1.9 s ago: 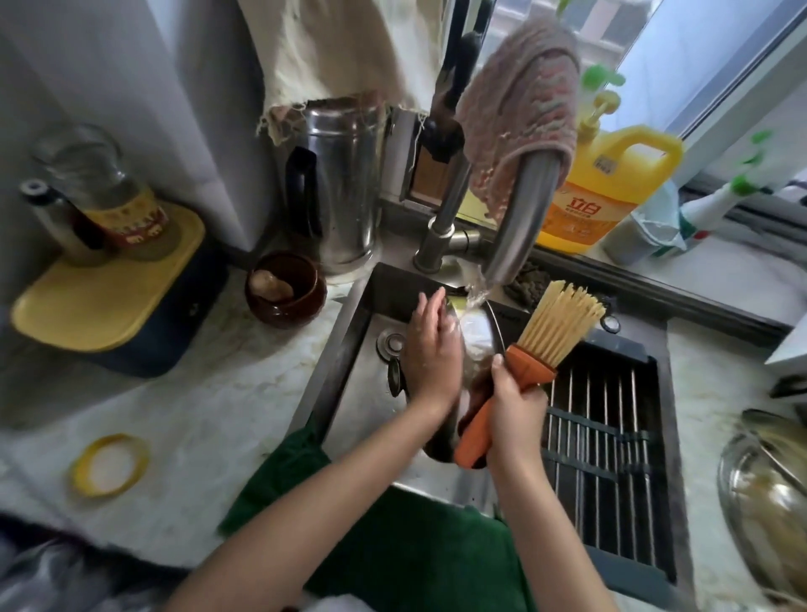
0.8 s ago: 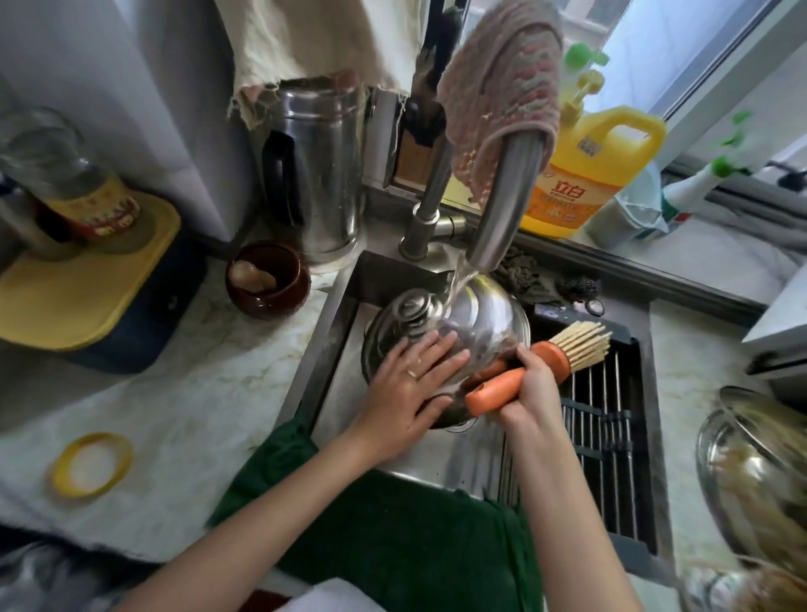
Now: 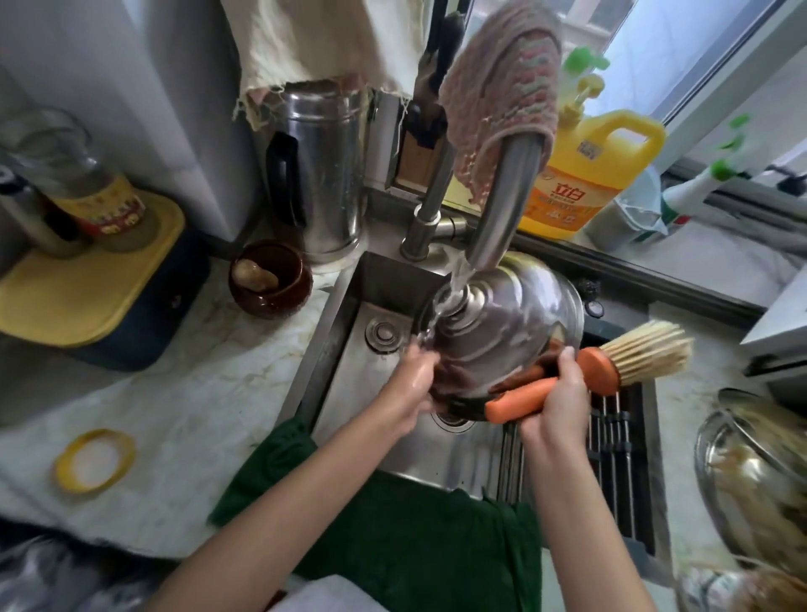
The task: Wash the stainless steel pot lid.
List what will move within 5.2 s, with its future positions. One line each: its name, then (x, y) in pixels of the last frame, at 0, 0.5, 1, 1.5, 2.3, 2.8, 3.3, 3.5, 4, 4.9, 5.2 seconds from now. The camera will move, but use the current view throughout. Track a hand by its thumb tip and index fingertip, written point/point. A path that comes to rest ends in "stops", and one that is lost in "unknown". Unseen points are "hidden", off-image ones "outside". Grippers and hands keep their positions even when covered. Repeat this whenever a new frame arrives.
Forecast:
stainless steel pot lid: (496, 331) (449, 378) (394, 394) (389, 390) (400, 385) (397, 382) (404, 338) (408, 329) (416, 342) (429, 366) (440, 369)
orange-handled bamboo scrub brush: (595, 371) (451, 440) (476, 330) (448, 327) (413, 342) (431, 322) (463, 328) (459, 363) (478, 349) (464, 343) (444, 382)
left hand: (435, 358)/(440, 343) (420, 376)/(410, 385) (344, 409)/(341, 378) (328, 419)/(332, 381) (333, 405)/(344, 379) (333, 389)/(346, 371) (355, 357)/(357, 277) (363, 354)/(362, 270) (363, 377)/(361, 290) (360, 400)/(382, 385) (364, 404)/(391, 394)
right hand: (560, 342)/(543, 350) (444, 440)/(442, 442) (436, 346)/(428, 333) (420, 315)/(421, 334) (441, 348)/(418, 332) (457, 323)/(443, 320) (484, 338)/(475, 323) (477, 366)/(465, 357) (499, 356)/(489, 338) (494, 355)/(468, 314) (472, 371)/(433, 352)

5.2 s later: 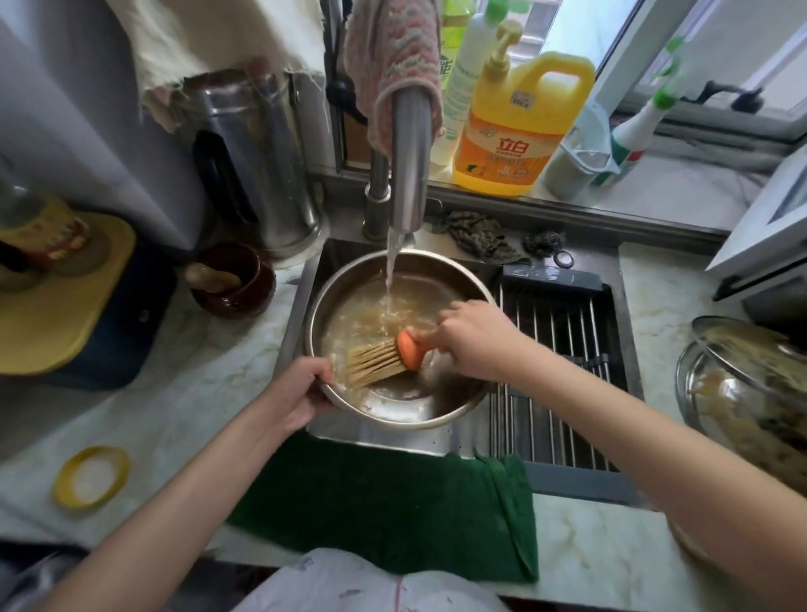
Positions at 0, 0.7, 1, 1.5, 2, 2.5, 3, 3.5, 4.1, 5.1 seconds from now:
stainless steel pot lid: (401, 338) (404, 343) (405, 345) (391, 348) (382, 324) (385, 331) (373, 335) (388, 344) (408, 383) (393, 320)
orange-handled bamboo scrub brush: (409, 351) (375, 346) (433, 277) (437, 294) (369, 371) (448, 308) (421, 349) (378, 348) (415, 313) (362, 357)
left hand: (332, 384)/(356, 370) (332, 382)/(352, 368) (345, 379)/(361, 370) (334, 372)/(347, 335) (337, 369)/(317, 293) (340, 374)/(321, 297) (320, 385)/(308, 313) (332, 390)/(346, 367) (355, 409)/(354, 351) (334, 377)/(350, 357)
right hand: (434, 336)/(394, 323) (410, 340)/(371, 334) (453, 280)/(436, 264) (457, 298)/(435, 269) (388, 376)/(375, 361) (473, 325)/(465, 290) (444, 360)/(422, 330) (429, 353)/(391, 338) (437, 311)/(412, 286) (389, 368)/(363, 349)

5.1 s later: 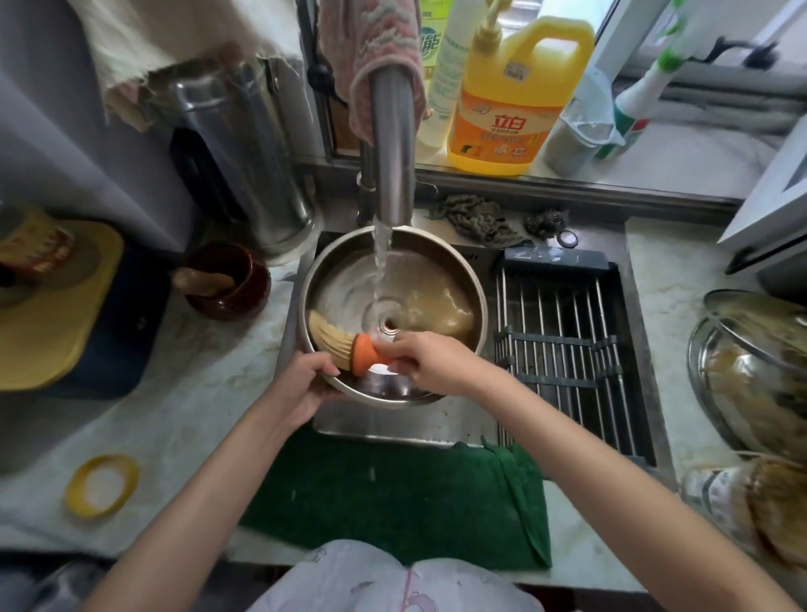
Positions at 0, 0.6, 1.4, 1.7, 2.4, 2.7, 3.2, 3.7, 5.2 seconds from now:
stainless steel pot lid: (392, 314) (402, 304) (390, 330) (370, 325) (384, 344) (373, 353) (357, 314) (406, 291) (474, 276)
orange-handled bamboo scrub brush: (362, 353) (359, 345) (438, 277) (424, 365) (389, 275) (421, 302) (465, 326) (535, 272) (547, 284)
left hand: (335, 375)/(350, 354) (350, 371)/(366, 349) (348, 374)/(323, 300) (339, 367)/(307, 300) (337, 367)/(318, 308) (328, 374)/(311, 312) (312, 361)/(288, 295) (336, 354)/(359, 332) (399, 353)/(400, 327)
right hand: (390, 363)/(363, 345) (381, 355)/(380, 371) (472, 289)/(460, 265) (447, 364)/(442, 360) (411, 265)/(386, 250) (442, 305)/(424, 280) (455, 356)/(474, 365) (490, 307)/(503, 295) (546, 283)/(554, 308)

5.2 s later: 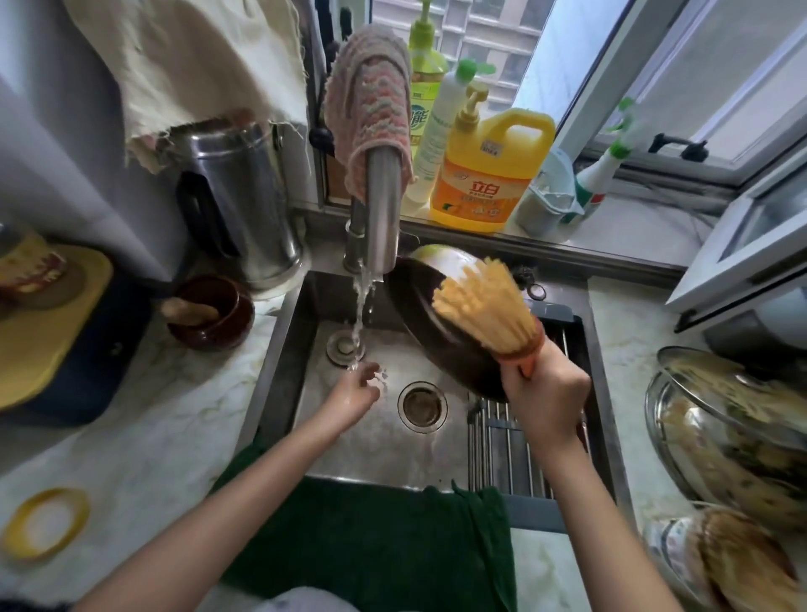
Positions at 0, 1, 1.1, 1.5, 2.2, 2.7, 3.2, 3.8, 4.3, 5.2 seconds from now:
stainless steel pot lid: (448, 322) (405, 376) (414, 362) (407, 367) (385, 387) (363, 402) (353, 391) (353, 382) (344, 344) (368, 354)
orange-handled bamboo scrub brush: (513, 333) (502, 324) (509, 317) (499, 309) (431, 347) (380, 344) (397, 349) (401, 347) (394, 391) (400, 345)
left hand: (375, 392)/(377, 367) (364, 365)/(383, 325) (383, 411)/(380, 362) (376, 375)/(379, 337) (338, 416)/(354, 405) (311, 418)/(322, 409) (306, 405)/(309, 360) (317, 401)/(303, 328) (306, 388)/(274, 317) (324, 398)/(318, 355)
right hand: (512, 332)/(519, 355) (469, 373)/(483, 368) (473, 364)/(487, 359) (465, 362)/(479, 358) (445, 376)/(454, 347) (416, 352)/(394, 343) (429, 345)/(411, 344) (430, 351)/(411, 343) (421, 404)/(402, 395) (412, 360)/(411, 351)

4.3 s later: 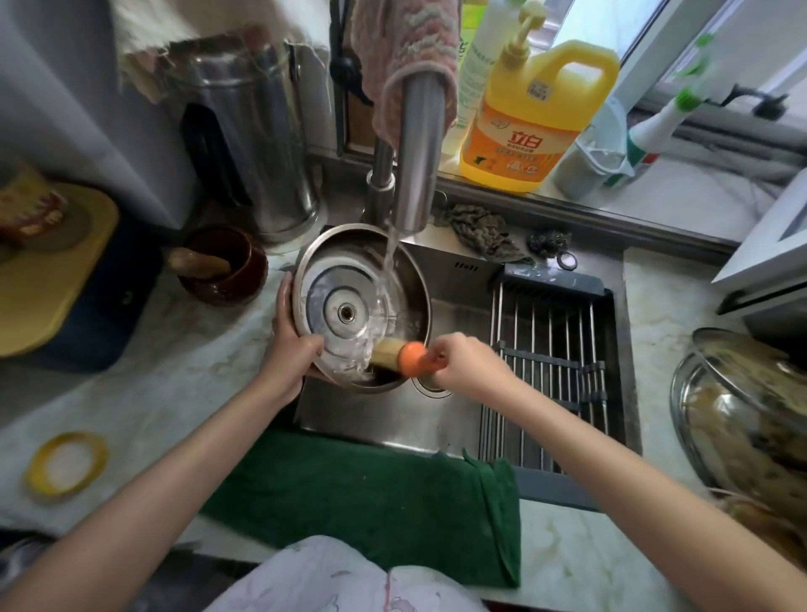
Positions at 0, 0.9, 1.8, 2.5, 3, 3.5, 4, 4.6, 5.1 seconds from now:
stainless steel pot lid: (361, 307) (386, 318) (378, 331) (365, 325) (370, 337) (368, 311) (363, 317) (419, 317) (377, 336)
orange-handled bamboo scrub brush: (411, 358) (420, 311) (439, 300) (423, 366) (431, 303) (377, 376) (478, 289) (552, 257) (503, 319)
left hand: (320, 350)/(288, 273) (338, 361)/(334, 316) (326, 366)/(331, 321) (328, 357)/(302, 274) (329, 353)/(314, 276) (331, 346)/(302, 267) (323, 348)/(293, 270) (345, 379)/(364, 363) (323, 361)/(320, 293)
right hand: (438, 373)/(419, 363) (432, 327)/(431, 318) (467, 316)/(459, 304) (437, 369)/(435, 357) (460, 318)/(446, 301) (398, 392)/(395, 382) (489, 314)/(494, 322) (494, 309)/(505, 284) (454, 352)/(466, 339)

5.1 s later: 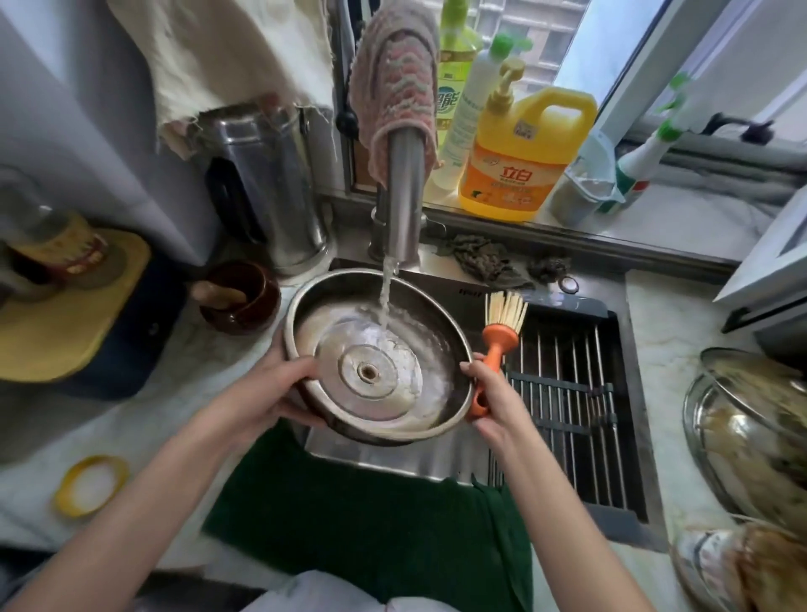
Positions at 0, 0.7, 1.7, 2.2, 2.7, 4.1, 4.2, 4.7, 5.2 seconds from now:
stainless steel pot lid: (378, 357) (466, 303) (419, 345) (396, 368) (402, 364) (398, 364) (394, 358) (446, 324) (449, 319)
orange-handled bamboo scrub brush: (499, 338) (607, 325) (525, 315) (440, 310) (481, 311) (452, 291) (453, 289) (577, 306) (551, 370)
left hand: (325, 379)/(325, 318) (442, 358)/(456, 353) (434, 365)/(398, 370) (416, 301)/(379, 331) (361, 289)/(376, 288) (366, 299)/(377, 293) (406, 325)/(411, 312) (359, 310)/(369, 303) (379, 313)/(377, 288)
right hand: (454, 371)/(465, 359) (525, 344)/(561, 347) (488, 326)/(488, 345) (432, 352)/(436, 361) (438, 346)/(439, 365) (416, 334)/(421, 356) (414, 331)/(417, 350) (520, 310)/(521, 316) (499, 345)/(492, 350)

